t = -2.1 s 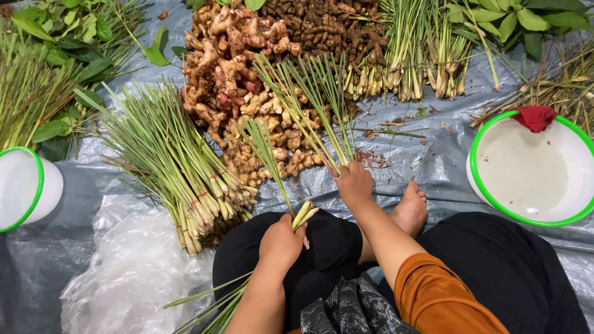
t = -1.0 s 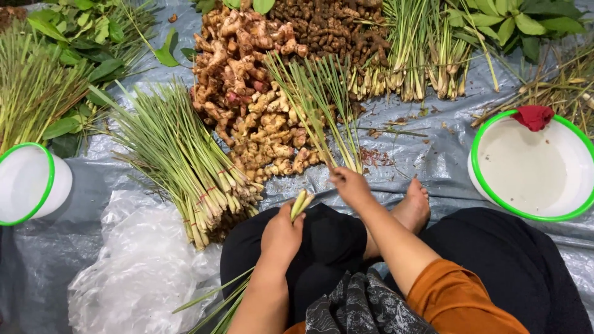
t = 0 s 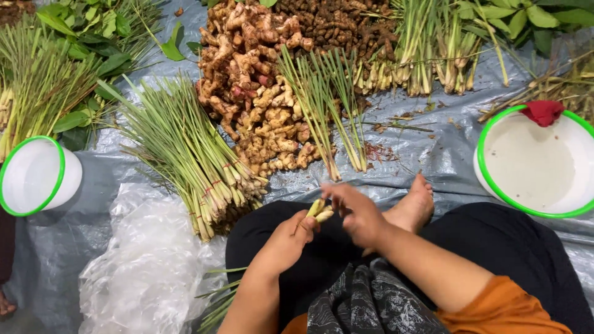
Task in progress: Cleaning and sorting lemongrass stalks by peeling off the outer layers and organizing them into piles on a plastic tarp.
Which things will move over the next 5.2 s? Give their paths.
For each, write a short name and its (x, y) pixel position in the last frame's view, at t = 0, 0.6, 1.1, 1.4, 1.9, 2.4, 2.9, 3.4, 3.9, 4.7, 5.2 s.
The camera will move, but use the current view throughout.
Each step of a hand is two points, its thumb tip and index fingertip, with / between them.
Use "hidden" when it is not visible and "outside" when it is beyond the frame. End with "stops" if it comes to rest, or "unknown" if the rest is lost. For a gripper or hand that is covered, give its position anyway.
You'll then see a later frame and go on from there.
lemongrass bunch: (239, 288) (266, 296) (259, 303) (244, 299) (241, 302) (240, 300) (341, 194) (322, 197) (329, 210) (341, 224) (277, 274)
red rubber band: hidden hidden hidden hidden hidden (361, 153) (362, 192) hidden hidden (385, 194) hidden
left hand: (310, 218)/(316, 231) (347, 253)/(333, 246) (329, 263)/(319, 254) (302, 264)/(290, 264) (291, 256)/(280, 257) (288, 250)/(279, 254) (357, 212)/(340, 196) (331, 210)/(319, 203) (338, 226)/(330, 220) (348, 245)/(338, 240) (349, 247)/(334, 239)
right hand: (347, 218)/(321, 189) (349, 222)/(349, 230) (334, 229)/(322, 239) (320, 224)/(306, 222) (363, 166)/(362, 160) (368, 153)/(366, 156) (371, 189)/(370, 191) (360, 197)/(349, 190) (358, 187)/(342, 195) (384, 212)/(375, 170) (412, 213)/(360, 184)

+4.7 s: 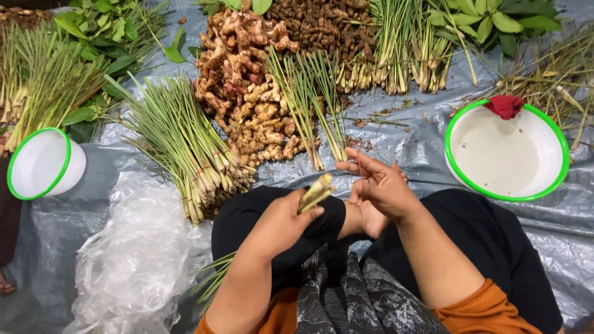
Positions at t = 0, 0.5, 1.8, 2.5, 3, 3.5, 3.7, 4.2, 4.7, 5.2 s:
lemongrass bunch: (314, 195) (255, 240) (249, 236) (337, 188) (304, 145) (345, 161) (358, 152) (253, 199) (271, 207) (245, 210)
red rubber band: (357, 171) hidden hidden hidden (311, 202) (392, 185) (411, 181) hidden hidden hidden
left hand: (318, 212)/(311, 210) (324, 220)/(311, 213) (314, 208)/(304, 206) (341, 206)/(333, 199) (293, 137)/(307, 158) (343, 171)/(342, 172) (349, 163)/(357, 162) (355, 195)/(357, 183) (359, 227)/(355, 199) (313, 166)/(312, 153)
right hand: (354, 186)/(350, 150) (373, 179)/(335, 161) (373, 170)/(361, 135) (339, 201)/(352, 168) (334, 227)/(312, 227) (444, 172)/(423, 143) (442, 172)/(427, 136) (393, 236)/(375, 147) (349, 191)/(365, 179) (369, 218)/(361, 215)

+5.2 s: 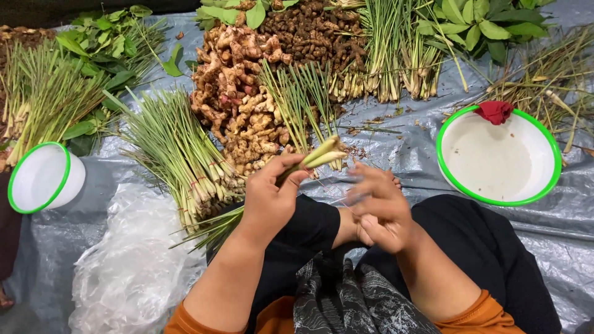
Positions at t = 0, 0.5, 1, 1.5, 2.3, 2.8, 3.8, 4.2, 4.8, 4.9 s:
lemongrass bunch: (239, 215) (253, 200) (222, 177) (225, 132) (275, 107) (278, 102) (247, 138) (202, 130) (198, 142) (207, 140)
left hand: (306, 171)/(305, 158) (333, 181)/(332, 168) (331, 180)/(328, 188) (298, 173)/(306, 172) (323, 191)/(330, 182) (314, 190)/(313, 180) (301, 194)/(304, 181) (244, 188)/(241, 188) (231, 178)/(222, 154) (234, 185)/(231, 174)
right hand: (362, 222)/(354, 219) (397, 188)/(374, 152) (339, 199)/(336, 186) (323, 210)/(316, 190) (315, 213)/(317, 199) (318, 202)/(329, 190) (307, 204)/(300, 178) (293, 224)/(292, 196) (292, 229)/(289, 209) (291, 229)/(289, 210)

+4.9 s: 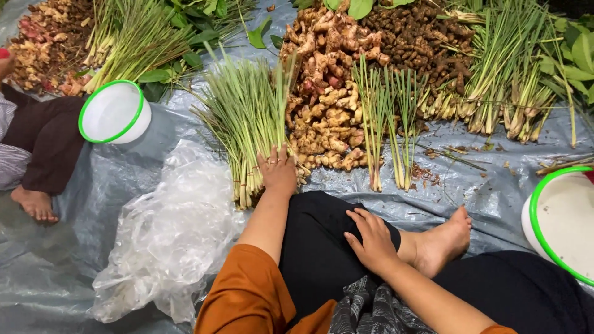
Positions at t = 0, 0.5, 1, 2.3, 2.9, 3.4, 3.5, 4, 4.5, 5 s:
lemongrass bunch: (276, 116) (260, 116) (260, 116) hidden hidden hidden hidden hidden hidden hidden
lemongrass bunch: (369, 128) (369, 128) (369, 128) (369, 128) (337, 109) (324, 139) (324, 147) (328, 170) (347, 226) (329, 281)
left hand: (292, 169)/(290, 157) (281, 167)/(274, 148) (292, 164)/(275, 147) (376, 171)/(378, 175) (372, 154)/(373, 161) (383, 158)/(391, 184) (391, 157)/(398, 184) (413, 172)/(420, 195) (422, 222)/(419, 197) (406, 251)/(393, 237)
right hand: (347, 232)/(348, 211) (345, 238)/(347, 215) (345, 238)/(348, 215) (358, 230)/(361, 212) (403, 198)/(387, 191) (426, 180)/(405, 182) (434, 180)/(410, 173) (423, 184)/(408, 192) (441, 202)/(433, 202) (426, 214)/(397, 209)

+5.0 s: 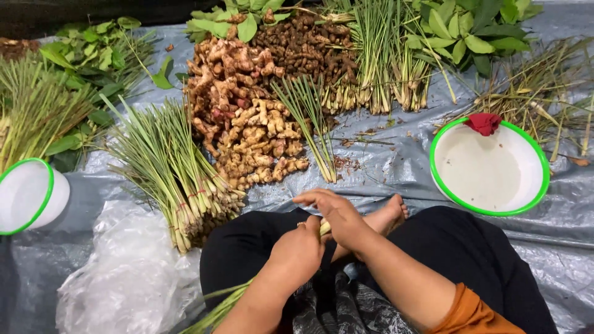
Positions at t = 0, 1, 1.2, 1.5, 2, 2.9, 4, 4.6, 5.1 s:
lemongrass bunch: (243, 291) (223, 279) (252, 245) (258, 229) (226, 260) (223, 262) (227, 259) stops
loose lemongrass stalks: (312, 130) (312, 130) (312, 130) (311, 126) (311, 124) (332, 114) (273, 133) (281, 136) (281, 136)
left hand: (325, 239)/(312, 230) (278, 243)/(271, 243) (252, 259)/(244, 253) (265, 242)/(256, 239) (273, 231)/(264, 232) stops
right hand: (318, 201)/(297, 204) (332, 195)/(338, 193) (323, 176)/(340, 175) (322, 177)/(342, 173) (325, 177)/(335, 171) (303, 161)/(310, 167) (311, 167)/(319, 165) (348, 169)/(350, 172) (361, 157)/(359, 156)

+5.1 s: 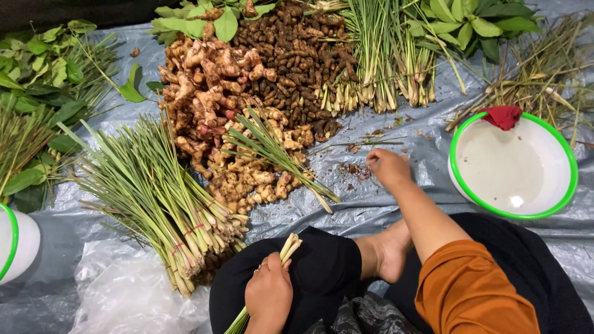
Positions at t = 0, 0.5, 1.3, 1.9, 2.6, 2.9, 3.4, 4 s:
lemongrass bunch: (244, 315) (242, 316) (241, 317) (338, 217) (277, 270) (272, 269) (287, 271) (386, 167)
red rubber band: hidden hidden hidden (375, 197) (398, 196) (410, 195) hidden hidden
left hand: (285, 264)/(275, 263) (285, 263)/(274, 263) (283, 265)/(272, 262) (358, 230)/(333, 210) (356, 219)/(342, 207) (356, 224)/(338, 217) (378, 240)/(365, 208) (391, 170)/(398, 180)
right hand: (369, 162)/(366, 162) (366, 170)/(365, 163) (366, 169)/(369, 169) (380, 204)/(379, 185) (426, 234)/(406, 242) (415, 223)/(406, 175) (376, 227)/(381, 201) (473, 171)/(469, 174)

